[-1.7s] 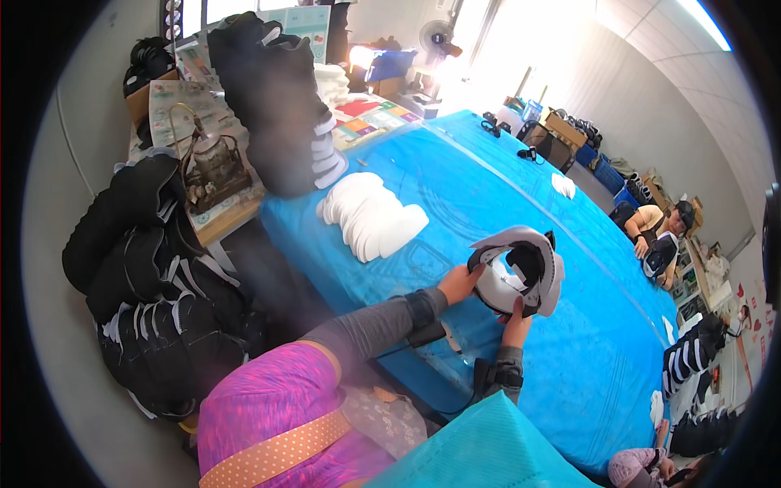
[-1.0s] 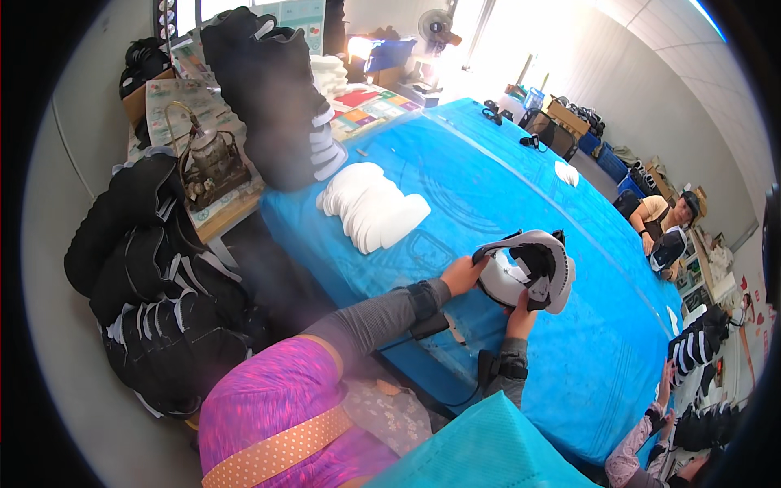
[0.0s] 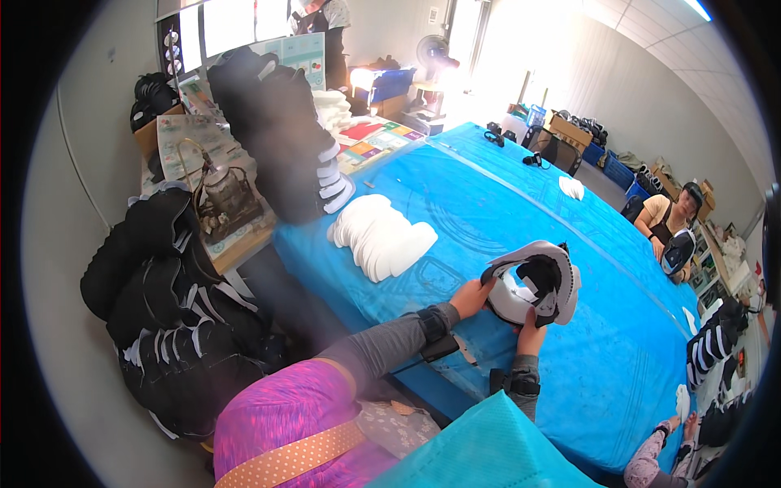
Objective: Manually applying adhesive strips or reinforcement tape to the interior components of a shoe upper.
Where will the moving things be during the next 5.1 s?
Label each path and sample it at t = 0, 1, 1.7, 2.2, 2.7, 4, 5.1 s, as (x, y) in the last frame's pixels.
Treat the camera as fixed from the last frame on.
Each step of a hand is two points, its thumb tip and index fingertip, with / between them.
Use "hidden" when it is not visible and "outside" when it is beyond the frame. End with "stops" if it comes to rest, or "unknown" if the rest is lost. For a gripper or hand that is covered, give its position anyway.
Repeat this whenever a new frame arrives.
black shoe upper with grey lining: (532, 283) (535, 278) (526, 271) (524, 281) (519, 279) (506, 280) (508, 273)
right hand: (534, 307)/(526, 310) (530, 307)/(522, 312) (518, 308)/(516, 310) (521, 305)/(515, 308) (517, 302)/(510, 306) (522, 306)/(520, 300) (521, 303)/(518, 299)

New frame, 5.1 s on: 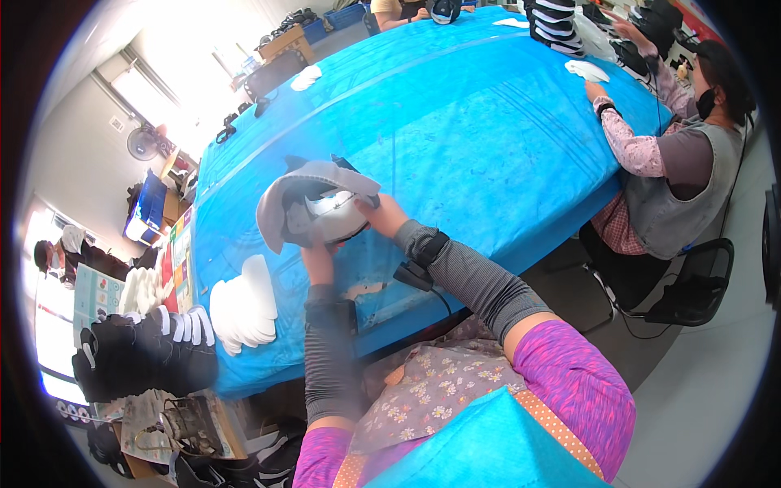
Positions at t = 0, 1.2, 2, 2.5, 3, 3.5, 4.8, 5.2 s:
black shoe upper with grey lining: (320, 203) (319, 201) (330, 192) (327, 201) (342, 199) (351, 225) (347, 205) (350, 199)
left hand: (315, 225)/(326, 226) (314, 223)/(326, 225) (310, 223)/(333, 228) (308, 224)/(325, 226) (323, 229)/(333, 231) (339, 253)/(343, 252) (335, 224)/(349, 226) (339, 235)/(345, 231)
right hand: (355, 202)/(353, 201) (356, 202)/(355, 202) (358, 201)/(359, 202) (358, 203)/(358, 200) (361, 195)/(362, 203) (359, 208)/(354, 197) (363, 212)/(373, 219) (365, 204)/(372, 218)

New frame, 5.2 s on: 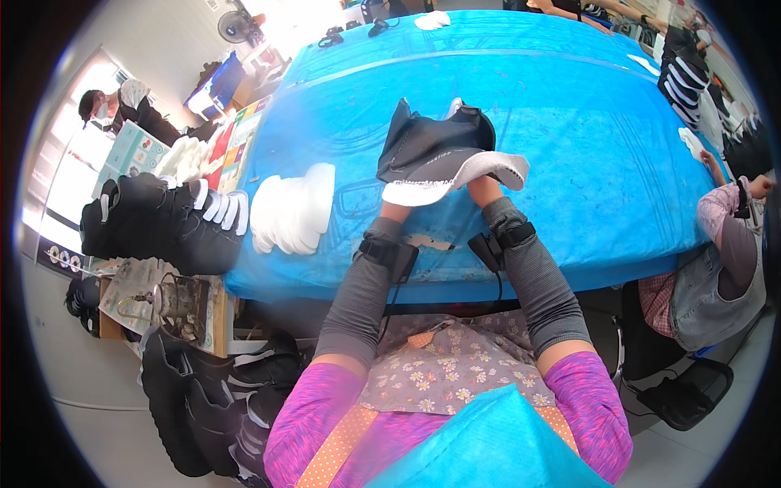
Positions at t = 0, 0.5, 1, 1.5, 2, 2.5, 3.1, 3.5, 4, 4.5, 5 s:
black shoe upper with grey lining: (444, 151) (446, 165) (446, 179) (460, 146) (455, 139) (457, 142) (454, 140) (402, 116) (306, 164) (87, 189) (89, 193)
left hand: (417, 180)/(423, 178) (422, 181)/(428, 164) (424, 182)/(426, 162) (420, 177)/(421, 157) (380, 163)/(423, 151) (378, 161)/(420, 154) (388, 163)/(413, 157) (393, 178)/(372, 151) (272, 216)/(241, 206) (89, 201)/(63, 238) (98, 187)/(67, 214)
right hand: (460, 163)/(458, 178) (463, 168)/(460, 178) (462, 170)/(459, 175) (461, 158)/(454, 160) (443, 168)/(439, 174) (441, 174)/(441, 183) (429, 192)/(431, 192) (431, 180)/(433, 188) (434, 181)/(437, 187) stops

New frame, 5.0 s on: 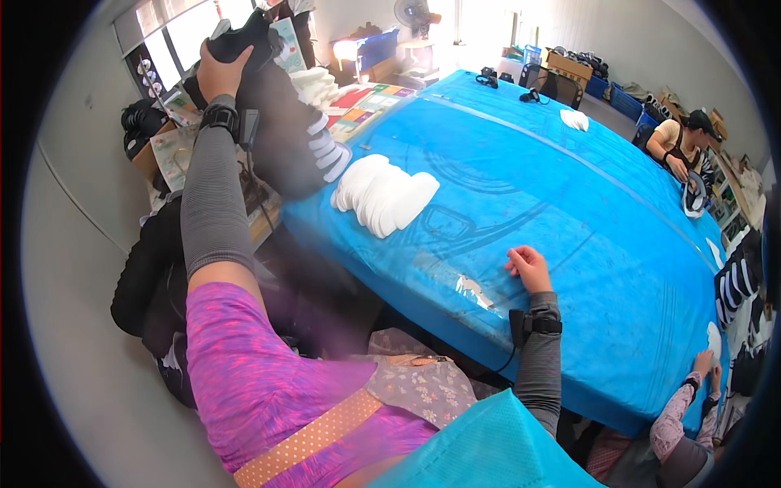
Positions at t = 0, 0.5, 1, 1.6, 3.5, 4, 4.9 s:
black shoe upper with grey lining: (242, 41) (244, 56) (246, 64) (257, 62) (238, 73) stops
white reinforcement piece: (415, 199) (415, 199) (415, 199) (415, 199) (415, 199) (419, 197) (523, 219)
left hand: (253, 45)/(208, 40) (263, 53)/(222, 41) (244, 44)/(237, 48) (270, 34)/(255, 39) (414, 179)/(408, 170) (420, 200)/(413, 180) (518, 212)/(526, 213)

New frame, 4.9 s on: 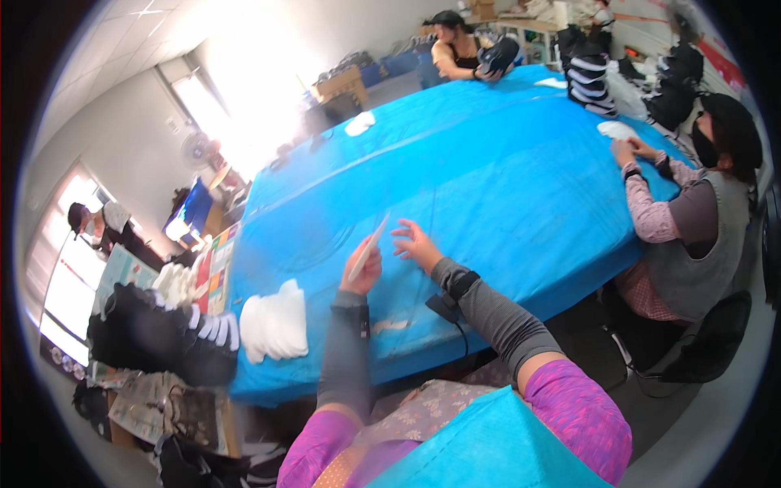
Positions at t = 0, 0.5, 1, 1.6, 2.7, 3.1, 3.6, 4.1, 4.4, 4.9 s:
white reinforcement piece: (369, 248) (386, 244) (378, 247) (398, 247) stops
left hand: (369, 243)/(375, 237) (380, 248)/(395, 250) (377, 244)/(366, 229) (398, 257)/(400, 229) (405, 257)/(410, 232) (395, 254)/(386, 228) (396, 256)/(387, 233) stops
right hand: (395, 242)/(396, 227) (410, 233)/(408, 236) (411, 240)/(408, 240) (405, 253)/(408, 247) (411, 244)/(406, 243) stops

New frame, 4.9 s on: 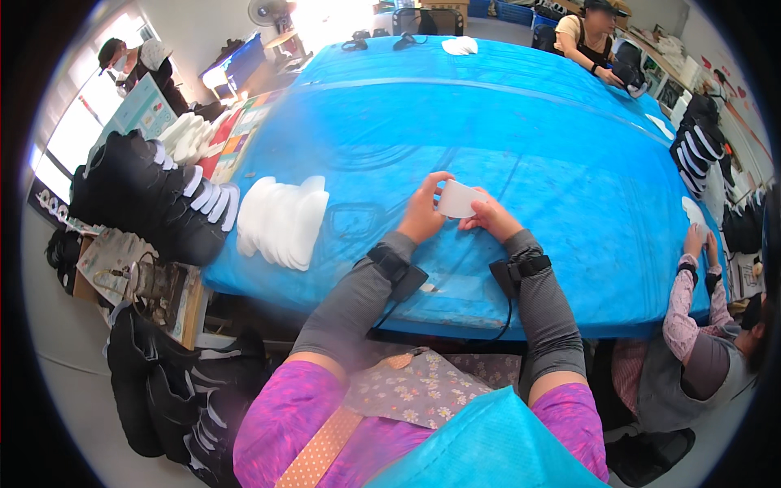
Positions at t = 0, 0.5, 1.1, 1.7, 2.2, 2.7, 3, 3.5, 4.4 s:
left hand: (446, 202)/(451, 178) (447, 205)/(449, 175) (460, 217)/(471, 192) (471, 221)/(478, 196) (471, 225)/(451, 164) (455, 199)/(444, 172) stops
right hand: (469, 201)/(461, 192) (466, 199)/(457, 193) (453, 204)/(451, 196) (458, 205)/(461, 186) (466, 198)/(463, 187) (463, 209)/(473, 180) (462, 204)/(472, 181) stops

